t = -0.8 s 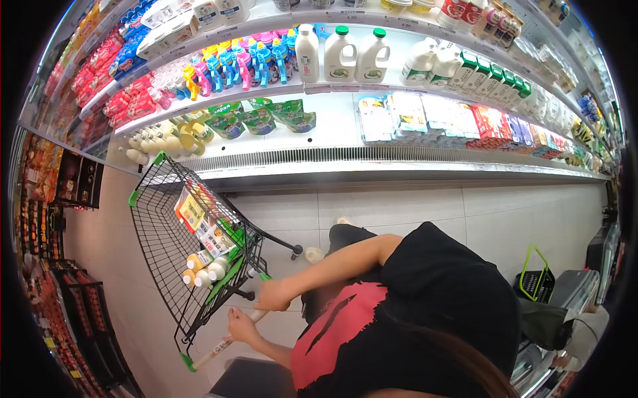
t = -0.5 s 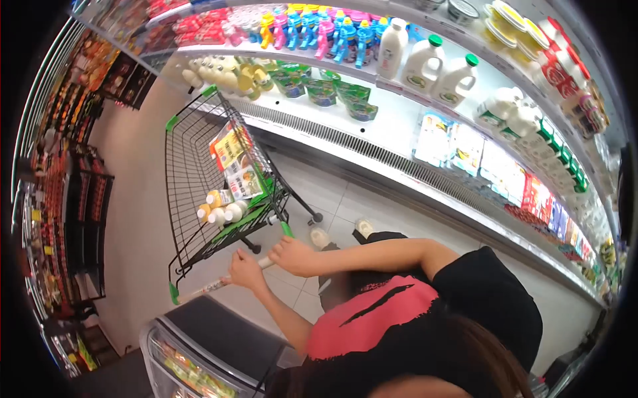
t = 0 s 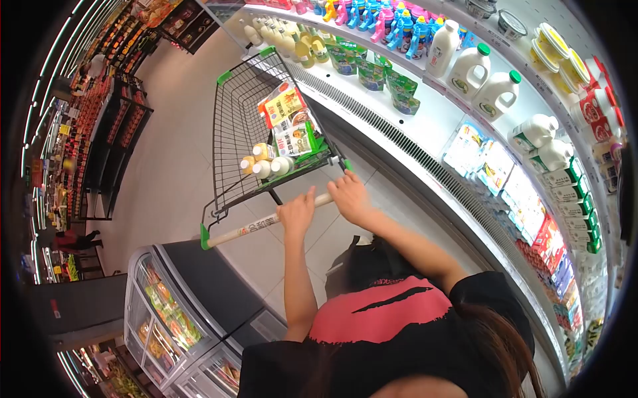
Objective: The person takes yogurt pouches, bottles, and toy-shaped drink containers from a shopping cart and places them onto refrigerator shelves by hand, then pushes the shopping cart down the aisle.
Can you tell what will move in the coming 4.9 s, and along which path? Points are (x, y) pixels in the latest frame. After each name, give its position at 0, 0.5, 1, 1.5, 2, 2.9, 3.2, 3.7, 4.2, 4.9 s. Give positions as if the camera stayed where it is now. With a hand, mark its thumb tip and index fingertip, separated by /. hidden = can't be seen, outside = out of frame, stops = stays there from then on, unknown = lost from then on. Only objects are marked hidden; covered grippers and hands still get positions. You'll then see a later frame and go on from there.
black wire shopping cart with green trim: (267, 139) (305, 170) (382, 202) (412, 243) (449, 292) (483, 324) (489, 333) (500, 353) (512, 356) (524, 360)
left hand: (312, 192)/(306, 206) (383, 230)/(369, 231) (420, 240)/(415, 237) (432, 280)/(416, 290) (464, 311)/(444, 313) (476, 347)/(469, 347) (485, 355)/(482, 355) (513, 364)/(499, 363) (519, 366)/(503, 369) (524, 371)/(514, 374)
right hand: (334, 198)/(334, 194) (395, 205)/(393, 204) (429, 242)/(429, 235) (446, 279)/(446, 275) (475, 304)/(476, 302) (495, 338)/(496, 337) (503, 343)/(504, 343) (515, 354)/(517, 355) (522, 358)/(524, 356) (527, 363)/(527, 362)

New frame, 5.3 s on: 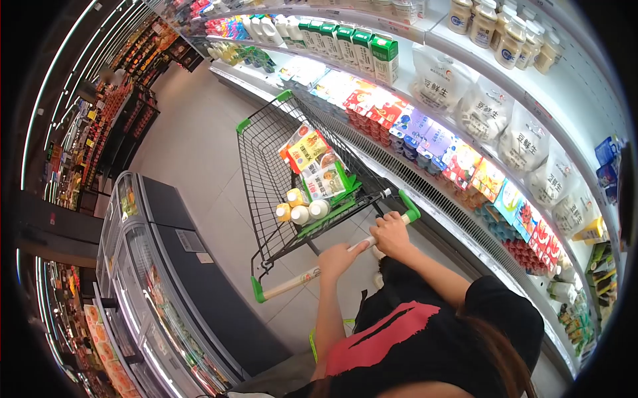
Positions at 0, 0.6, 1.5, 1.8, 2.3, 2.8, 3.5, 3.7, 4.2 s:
black wire shopping cart with green trim: (307, 184) (351, 225) (413, 270) (430, 291) (448, 313) (475, 329) (501, 352) (503, 361) (508, 378)
left hand: (367, 244)/(350, 258) (408, 278)/(389, 287) (436, 319)/(428, 320) (453, 331)/(444, 332) (471, 350)/(462, 350) (490, 359)/(482, 359) (514, 367)/(508, 368) (515, 374)/(510, 375) (519, 384)/(513, 384)
right hand: (377, 236)/(377, 234) (413, 271)/(415, 270) (455, 310)/(456, 307) (469, 322)/(471, 319) (486, 341)/(488, 338) (505, 348)/(506, 347) (527, 354)/(527, 353) (527, 361)/(528, 359) (530, 373)/(532, 372)

